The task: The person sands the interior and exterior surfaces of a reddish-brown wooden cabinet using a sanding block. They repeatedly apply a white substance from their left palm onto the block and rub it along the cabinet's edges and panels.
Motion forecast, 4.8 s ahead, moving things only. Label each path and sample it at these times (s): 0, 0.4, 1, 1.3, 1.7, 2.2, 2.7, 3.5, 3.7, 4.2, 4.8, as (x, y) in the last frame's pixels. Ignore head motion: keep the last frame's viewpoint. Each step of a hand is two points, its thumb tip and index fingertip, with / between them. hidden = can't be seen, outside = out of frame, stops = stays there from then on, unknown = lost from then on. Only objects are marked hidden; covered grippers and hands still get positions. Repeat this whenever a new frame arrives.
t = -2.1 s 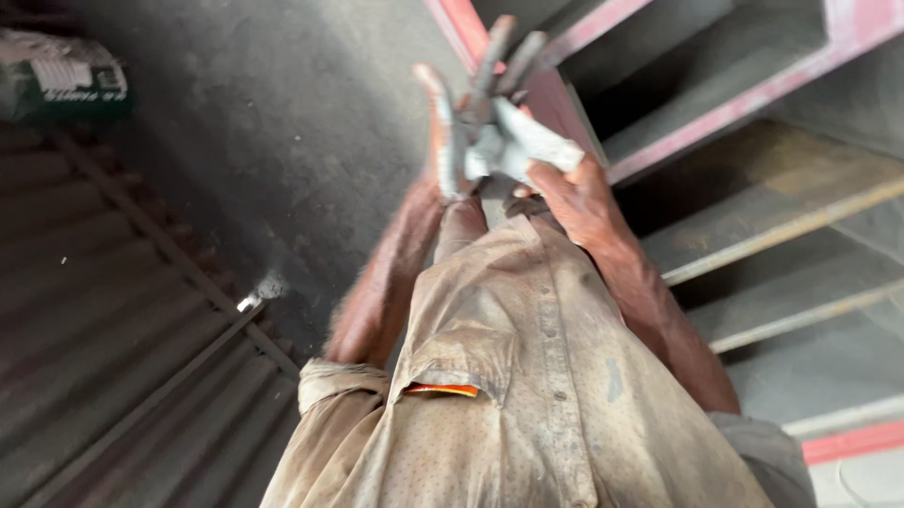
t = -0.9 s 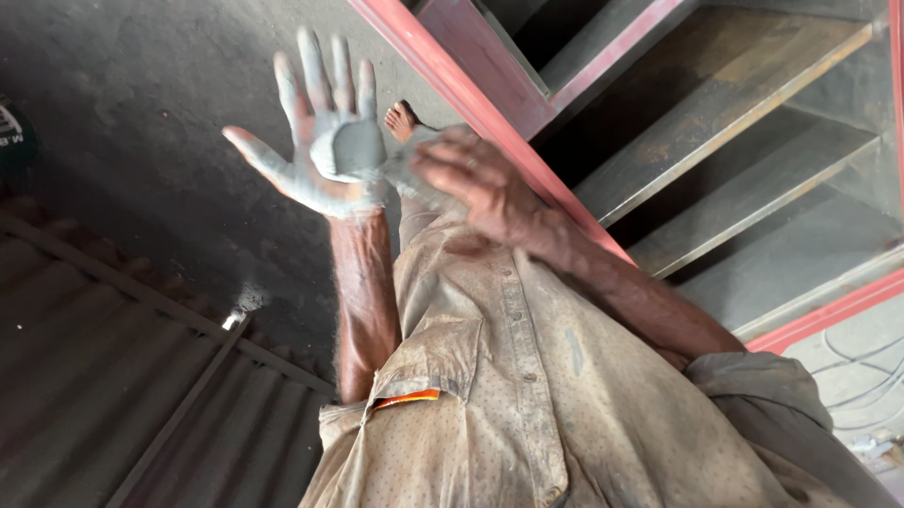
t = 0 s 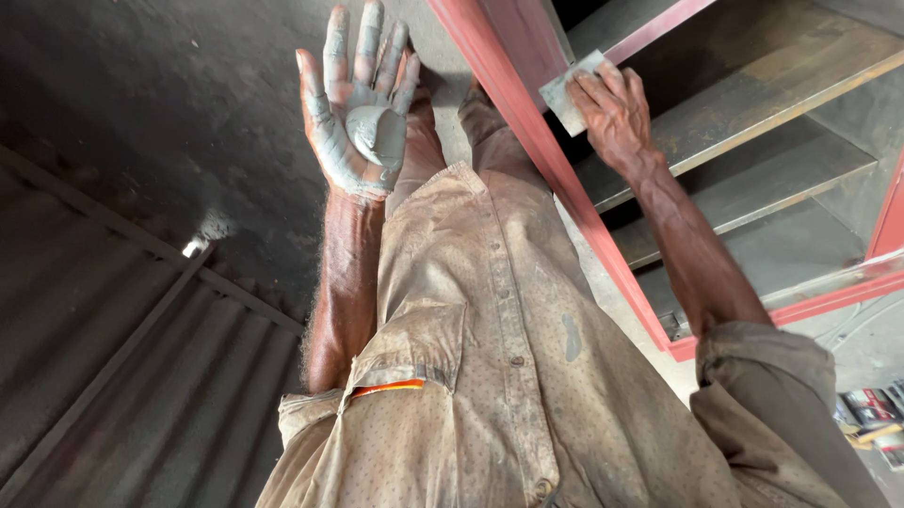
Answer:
flat putty-coated scraper blade: (576, 93) (570, 96) (530, 116) (521, 109) outside outside outside outside outside (565, 19) outside
left hand: (296, 67)/(340, 8) (304, 80)/(347, 26) (393, 34)/outside (331, 20)/outside (321, 73)/(344, 43) (327, 95)/(354, 74) (324, 91)/(353, 72) (318, 85)/(348, 64) (315, 89)/(345, 69) (308, 83)/(339, 62) (311, 70)/(342, 54)
right hand: (588, 102)/(575, 85) (572, 109)/(565, 88) (531, 133)/(522, 100) (527, 129)/(510, 99) outside outside outside outside outside (562, 37)/(558, 26) outside

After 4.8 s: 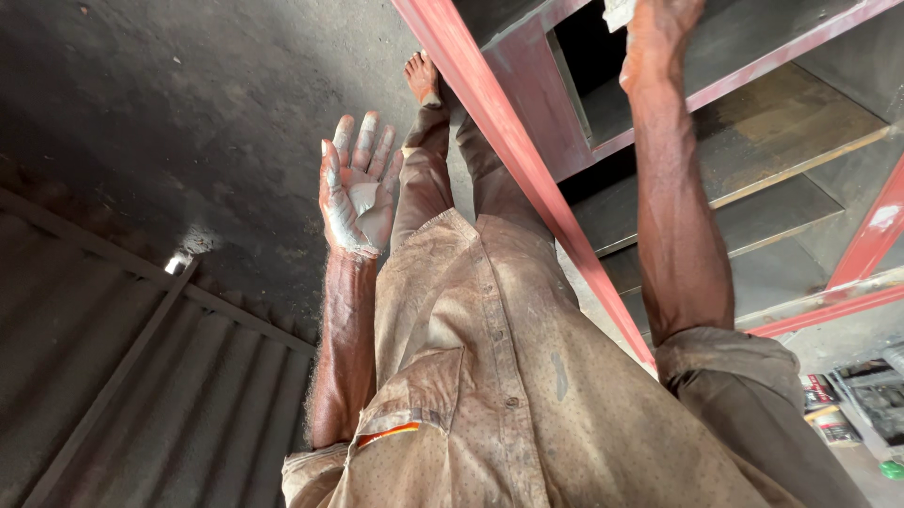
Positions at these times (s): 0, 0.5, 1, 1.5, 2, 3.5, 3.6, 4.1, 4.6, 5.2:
flat putty-coated scraper blade: (621, 11) (603, 32) (541, 245) (649, 198) (599, 170) (590, 165) (589, 165) (646, 154) (650, 140) (530, 300)
left hand: (324, 147)/(347, 118) (318, 118)/(371, 72) (340, 103)/(454, 59) (350, 189)/(420, 138) (345, 246)/(392, 206) (348, 250)/(391, 211) (349, 249)/(393, 210) (356, 241)/(399, 203) (355, 243)/(397, 203) (447, 181)/(510, 152)
right hand: outside (584, 69)/(581, 55) (536, 255)/(529, 226) (640, 203)/(648, 185) (627, 165)/(611, 149) (623, 164)/(599, 145) (622, 165)/(600, 147) (640, 161)/(646, 144) (637, 132)/(656, 128) (529, 299)/(532, 273)

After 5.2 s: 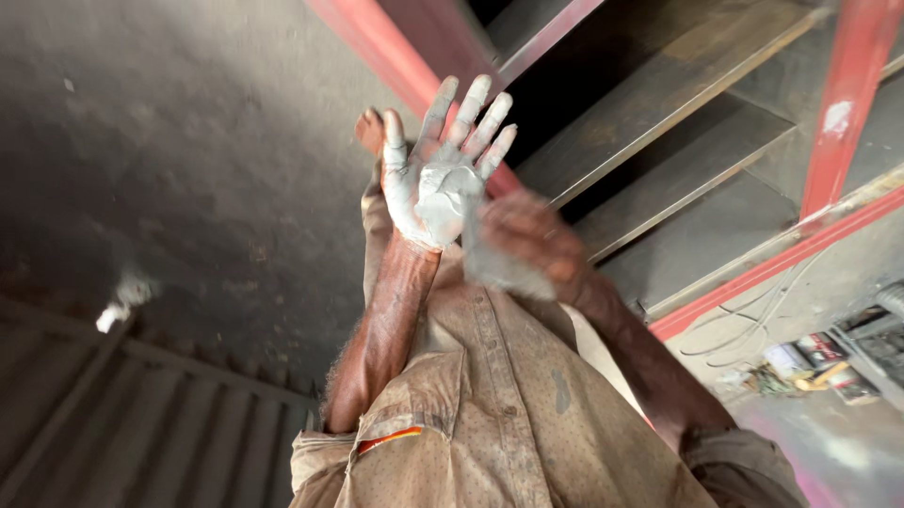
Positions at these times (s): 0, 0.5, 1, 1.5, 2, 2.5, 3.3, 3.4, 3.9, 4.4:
flat putty-coated scraper blade: (506, 257) (584, 149) (489, 94) (339, 169) outside outside hidden hidden hidden hidden
left hand: (373, 114)/(449, 73) (391, 84)/(459, 25) outside (153, 111)/outside outside outside unknown
right hand: (504, 258)/(501, 222) (574, 169)/(568, 148) (491, 127)/(467, 117) (357, 180)/(316, 138) (31, 207)/outside outside unknown

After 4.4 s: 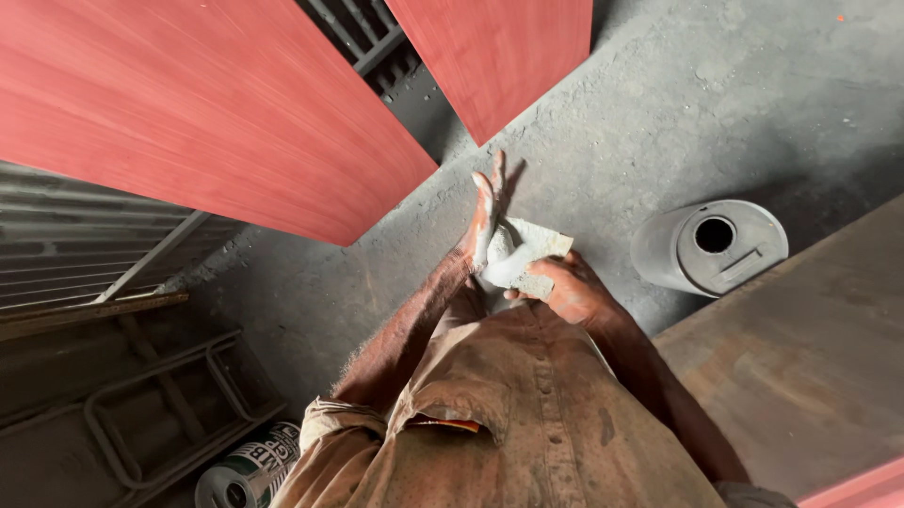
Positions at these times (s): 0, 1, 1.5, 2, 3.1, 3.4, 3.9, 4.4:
flat putty-coated scraper blade: (528, 258) (475, 160) (475, 116) (482, 17) (451, 11) outside (456, 136) (489, 176)
left hand: (473, 177)/(500, 146) (332, 69)/(378, 50) (352, 56)/(377, 64) (331, 179)/(354, 191) (343, 163)/(370, 171) (342, 122)/(373, 130) (365, 54)/(411, 56) (464, 92)/(503, 88)
right hand: (533, 266)/(519, 249) (480, 180)/(468, 150) (472, 129)/(468, 110) (471, 13)/(470, 17) outside outside (453, 148)/(448, 141) (489, 179)/(487, 173)

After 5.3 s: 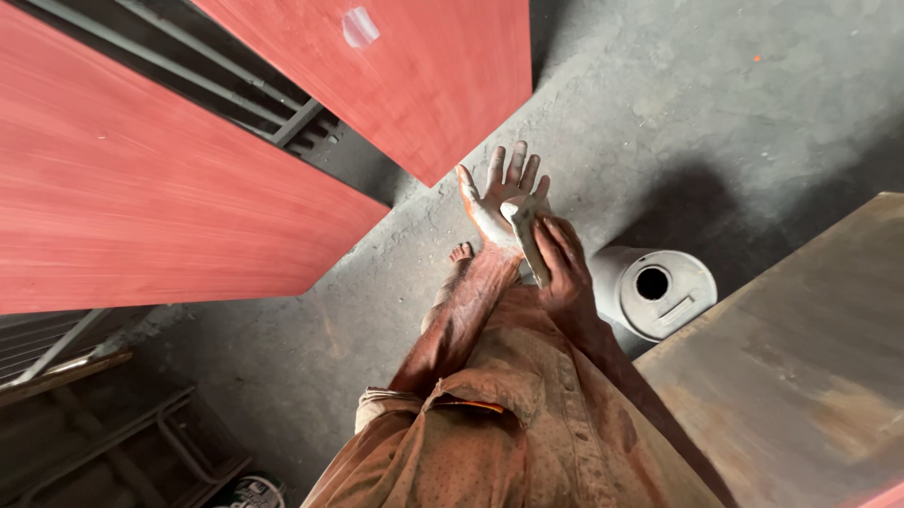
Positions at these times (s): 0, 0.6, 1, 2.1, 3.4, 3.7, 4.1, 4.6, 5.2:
flat putty-coated scraper blade: (525, 237) (541, 245) (578, 203) (515, 63) (538, 161) (583, 181) (641, 132) (583, 122) (688, 128)
left hand: (455, 167)/(503, 141) (525, 118)/(522, 109) (428, 179)/(445, 180) (364, 212)/(380, 221) (492, 77)/(539, 73) (551, 86)/(578, 64) (520, 26)/(550, 20) (530, 39)/(583, 34) outside
right hand: (539, 254)/(539, 225) (550, 257)/(540, 233) (575, 213)/(575, 194) (509, 62)/(517, 40) (534, 175)/(524, 170) (585, 191)/(570, 182) (632, 151)/(637, 120) (588, 149)/(601, 102) (707, 130)/(706, 126)

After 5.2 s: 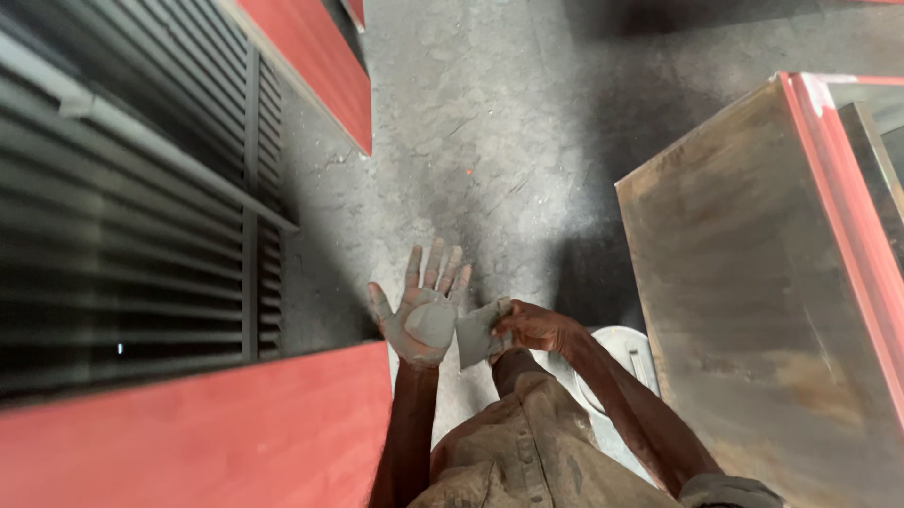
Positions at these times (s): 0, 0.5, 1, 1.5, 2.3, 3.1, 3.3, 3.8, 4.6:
flat putty-coated scraper blade: (484, 333) (539, 172) (568, 44) outside outside outside outside outside outside
left hand: (364, 284)/(416, 243) (440, 93)/(477, 79) outside outside outside outside outside outside outside
right hand: (495, 327)/(491, 313) (538, 182)/(532, 177) (563, 54)/(559, 51) outside outside outside outside outside outside

